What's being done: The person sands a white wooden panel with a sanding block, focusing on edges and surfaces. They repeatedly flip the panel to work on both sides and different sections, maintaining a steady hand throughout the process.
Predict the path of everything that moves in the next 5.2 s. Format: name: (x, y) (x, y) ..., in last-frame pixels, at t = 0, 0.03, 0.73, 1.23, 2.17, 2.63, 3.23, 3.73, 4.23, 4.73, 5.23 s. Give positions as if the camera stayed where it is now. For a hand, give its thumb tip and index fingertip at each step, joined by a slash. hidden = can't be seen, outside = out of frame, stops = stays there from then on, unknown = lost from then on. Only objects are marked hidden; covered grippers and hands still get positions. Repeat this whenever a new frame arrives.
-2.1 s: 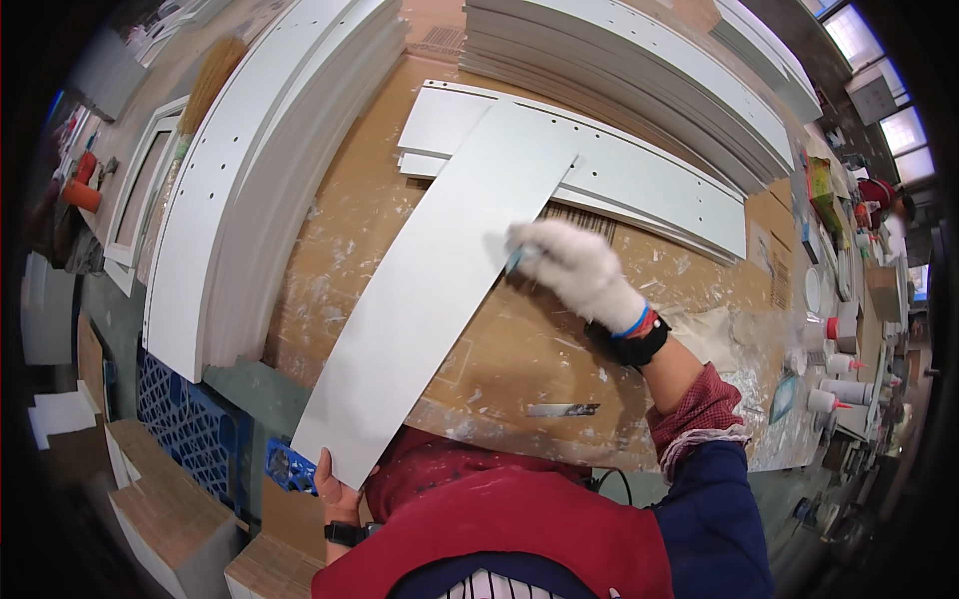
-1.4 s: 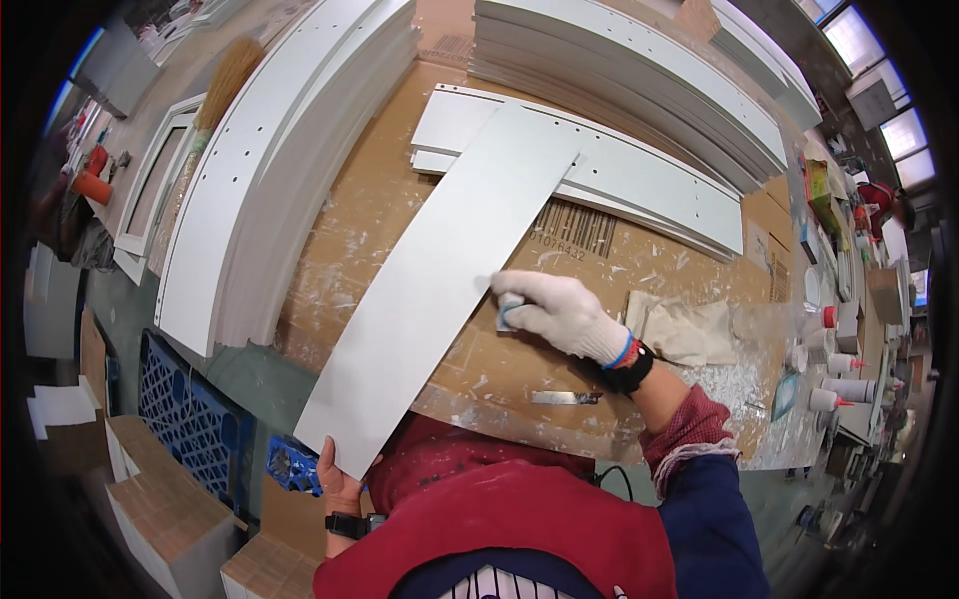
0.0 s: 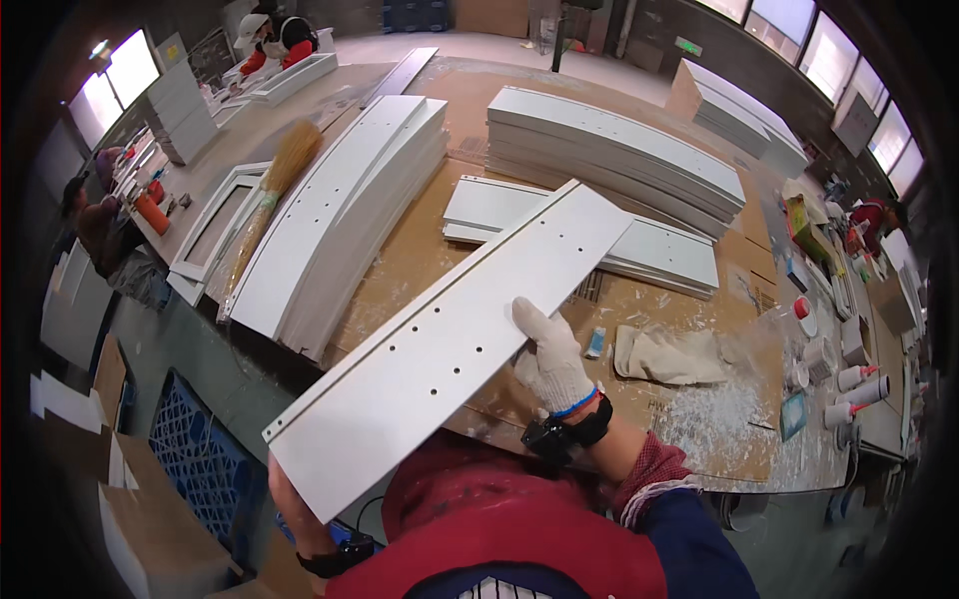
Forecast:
white wooden panel: (457, 332) (451, 326) (322, 214) (316, 203) stops
white wooden panel: (637, 243) (637, 243) (637, 243) (637, 243) (573, 250) (513, 308) (508, 291) (494, 326) (493, 329) (491, 311) (440, 339)
cream wiping cloth: (670, 356) (670, 356) (670, 356) (670, 356) (670, 356) (656, 353) (514, 300) (586, 194) (594, 205) (418, 386) (434, 357)
left hand: (272, 455)/(277, 431) (267, 452)/(289, 429) (248, 319)/(279, 351) (388, 387)/(388, 402) (397, 275)/(401, 276) (367, 388)/(383, 382) (369, 421)/(379, 412) (371, 443)/(376, 431) (370, 448)/(373, 437) (342, 426)/(384, 402) (363, 414)/(400, 391)
right hand: (520, 302)/(512, 282) (517, 296)/(508, 276) (358, 166)/(368, 183) (572, 243)/(573, 252) (675, 272)/(691, 270) (633, 356)/(650, 321) (485, 336)/(476, 320) (569, 206)/(582, 198) (580, 206)/(588, 205) (387, 446)/(378, 438) (434, 383)/(417, 366)

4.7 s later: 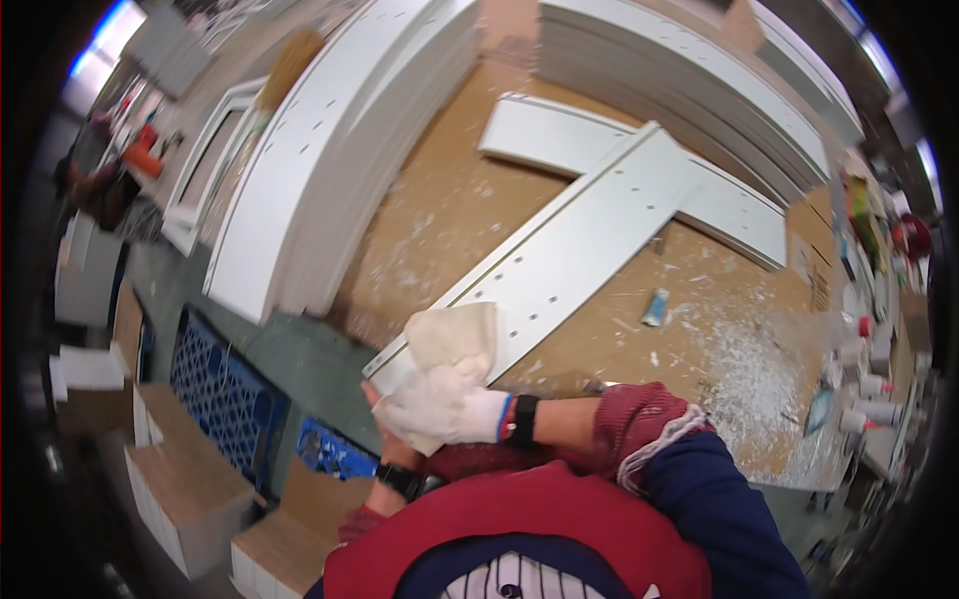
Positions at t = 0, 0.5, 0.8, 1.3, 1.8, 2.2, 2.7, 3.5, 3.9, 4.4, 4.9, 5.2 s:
white wooden panel: (547, 270) (431, 357) (401, 381) (417, 375) (428, 381) (537, 288) (544, 270) (538, 266) (537, 265) (539, 269) stops
small blue sanding block: (656, 307) (656, 307) (656, 307) (656, 307) (656, 307) (656, 307) (656, 307) (656, 307) (658, 305) (675, 213) (679, 132) (652, 121)
cream wiping cloth: (450, 347) (513, 307) (533, 292) (425, 340) (577, 270) (580, 289) (723, 285) (712, 280) stops
left hand: (361, 383)/(409, 355) (384, 368)/(427, 342) (395, 371)/(438, 345) (464, 396)/(452, 358) (423, 368)/(445, 349) (398, 368)/(431, 350) (368, 393)/(393, 374) (368, 406)/(391, 390) (371, 405)/(391, 389) (371, 407)/(393, 390) (372, 411)/(389, 394) (370, 413)/(388, 397)
right hand: (412, 408)/(402, 397) (468, 338)/(449, 319) (492, 299)/(487, 277) (395, 383)/(384, 375) (537, 287)/(528, 254) (541, 330)/(530, 320) (717, 279)/(727, 258) (679, 302)/(690, 323) (645, 303)/(665, 314) (695, 201)/(674, 197) (678, 130)/(678, 125) (649, 118)/(655, 119)

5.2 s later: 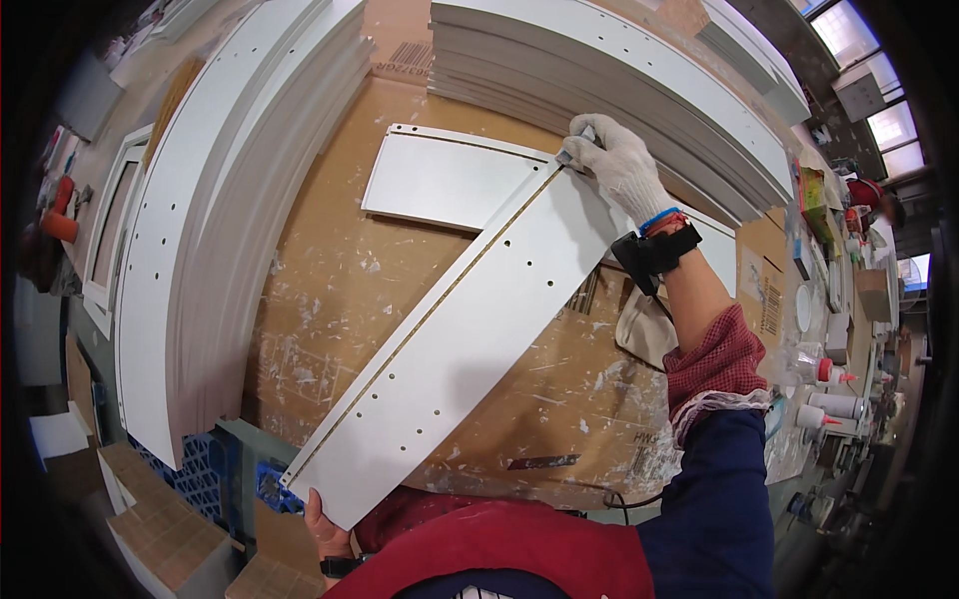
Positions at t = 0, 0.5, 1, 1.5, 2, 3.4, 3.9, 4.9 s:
white wooden panel: (450, 337) (451, 338) (452, 340) (450, 342) (444, 357) (428, 390) (411, 415) (394, 455)
small blue sanding block: (574, 147) (578, 146) (546, 172) (541, 175) (485, 241) (357, 410) (449, 389) (287, 518)
right hand: (571, 140)/(578, 137) (576, 136)/(585, 131) (542, 185)/(553, 165) (531, 182)/(545, 165) (483, 246)/(494, 224) (375, 386)/(359, 363) (473, 347)/(461, 336) (291, 487)/(276, 462)

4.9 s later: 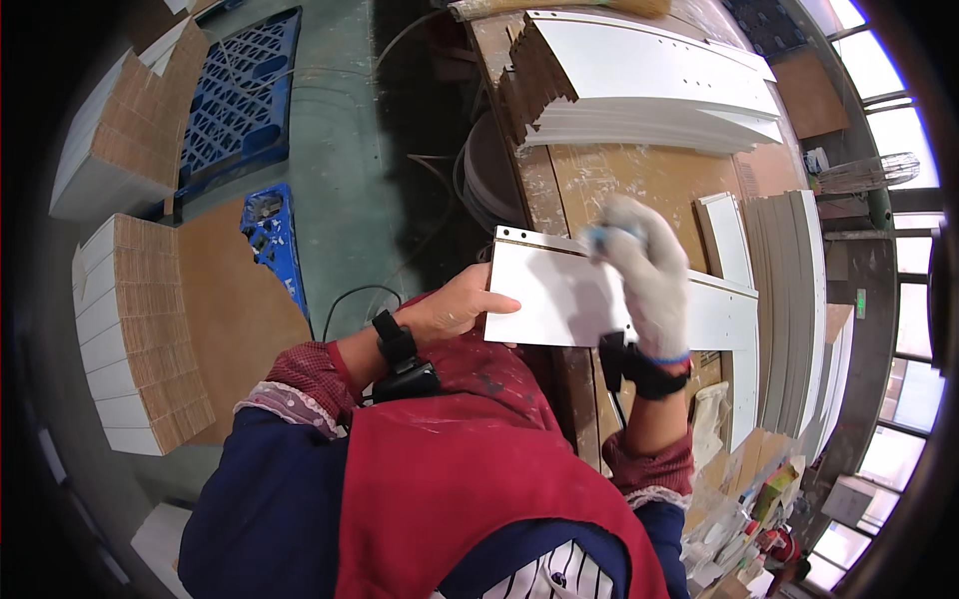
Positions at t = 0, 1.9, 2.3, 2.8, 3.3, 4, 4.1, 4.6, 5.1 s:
white wooden panel: (637, 304) (605, 260) (597, 255) (592, 258) (595, 265) (602, 272) (606, 274) (606, 269) (625, 274)
small blue sanding block: (599, 240) (734, 347) (754, 318) (751, 320) (750, 329) (743, 329) (722, 342) (687, 352) (692, 384)
left hand: (519, 307)/(539, 277) (437, 261)/(447, 250) (427, 246)/(434, 245) (417, 243)/(423, 240) (428, 247)/(431, 241) (443, 253)/(444, 244) (446, 258)/(450, 247) (449, 269)/(455, 257) (486, 278)/(497, 270)
right hand: (614, 233)/(610, 210) (729, 346)/(728, 342) (757, 316)/(756, 316) (754, 315)/(754, 315) (757, 328)/(754, 326) (751, 331)/(748, 325) (736, 340)/(733, 333) (693, 363)/(698, 350) (600, 424)/(627, 402)

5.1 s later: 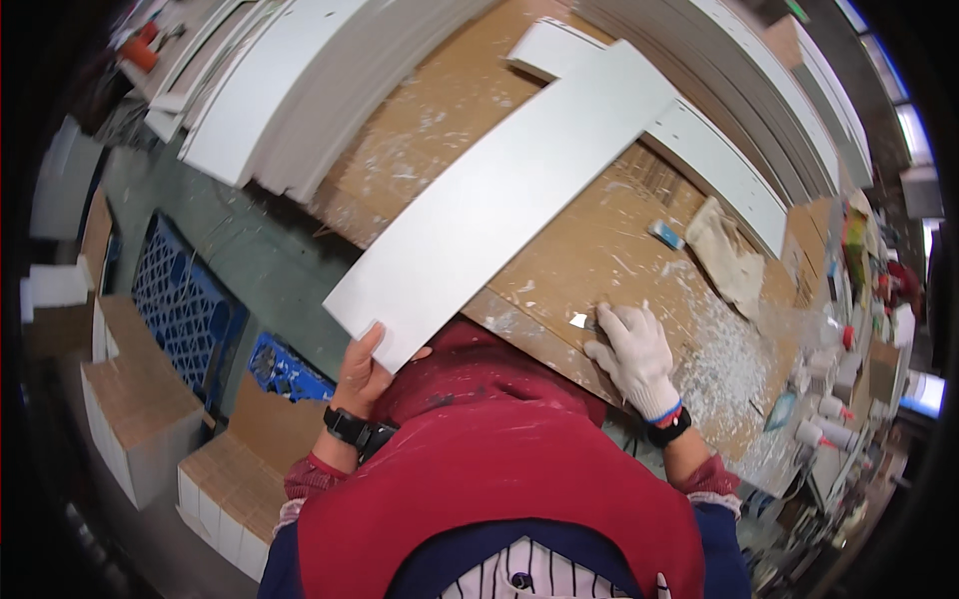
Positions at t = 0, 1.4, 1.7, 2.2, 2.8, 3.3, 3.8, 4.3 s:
metal scraper blade: (584, 320) (668, 113) (657, 106) (664, 99) (645, 105) (610, 121) (659, 106) (674, 99)
left hand: (377, 323)/(393, 299) (355, 308)/(382, 296) (349, 315)/(378, 305) (347, 317)/(372, 306) (338, 316)/(363, 304) stops
right hand: (595, 349)/(604, 311) (674, 124)/(676, 120) (664, 118)/(661, 118) (673, 110)/(670, 111) (653, 111)/(650, 111) (612, 128)/(620, 132) (661, 113)/(662, 113) (673, 110)/(673, 114)

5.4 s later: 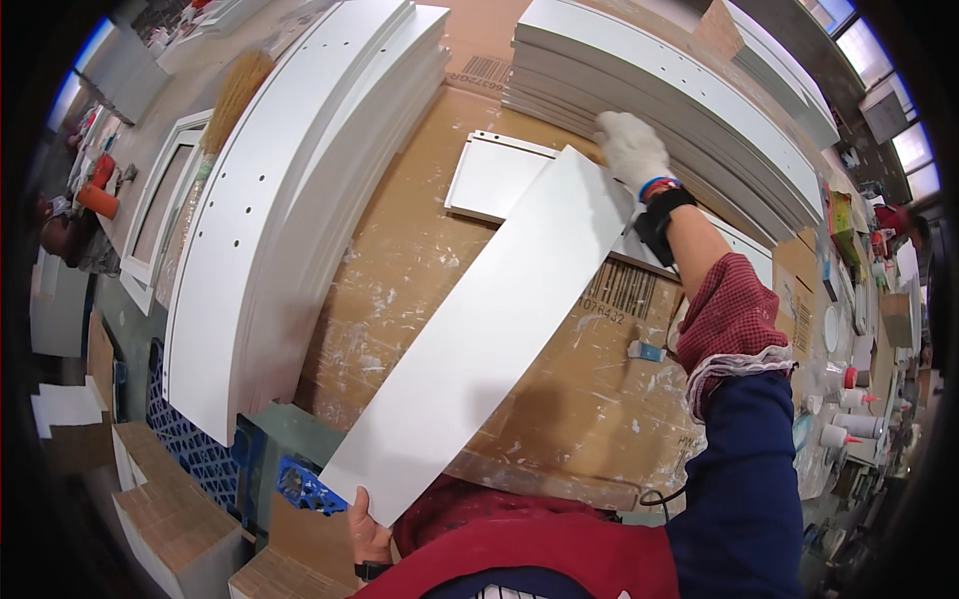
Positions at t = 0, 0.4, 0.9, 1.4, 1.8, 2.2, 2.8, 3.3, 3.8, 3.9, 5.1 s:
white wooden panel: (494, 329) (478, 327) (459, 311) (462, 247) (455, 296) (467, 320) (470, 323) (479, 324) (479, 334) (488, 334) (483, 348)
metal scraper blade: (520, 286) (470, 330) (543, 363) (604, 388) (602, 397) (557, 372) (484, 362) (621, 184) hidden hidden hidden
left hand: (356, 489)/(366, 470) (357, 488)/(367, 470) (356, 463)/(363, 449) (394, 423)/(396, 411) (344, 459)/(355, 446) (360, 476)/(374, 458) (367, 479)/(375, 460) (365, 483)/(372, 465) (368, 495)/(367, 476) (366, 493)/(369, 474) (358, 450)/(413, 413)
right hand: (603, 135)/(605, 132) (495, 331)/(495, 323) (664, 218)/(666, 210) (599, 405)/(606, 395) (601, 414)/(602, 397) (566, 388)/(566, 372) (506, 366)/(504, 364) (627, 201)/(624, 190) (534, 187)/(527, 180) (591, 142)/(594, 139) (464, 362)/(466, 345)

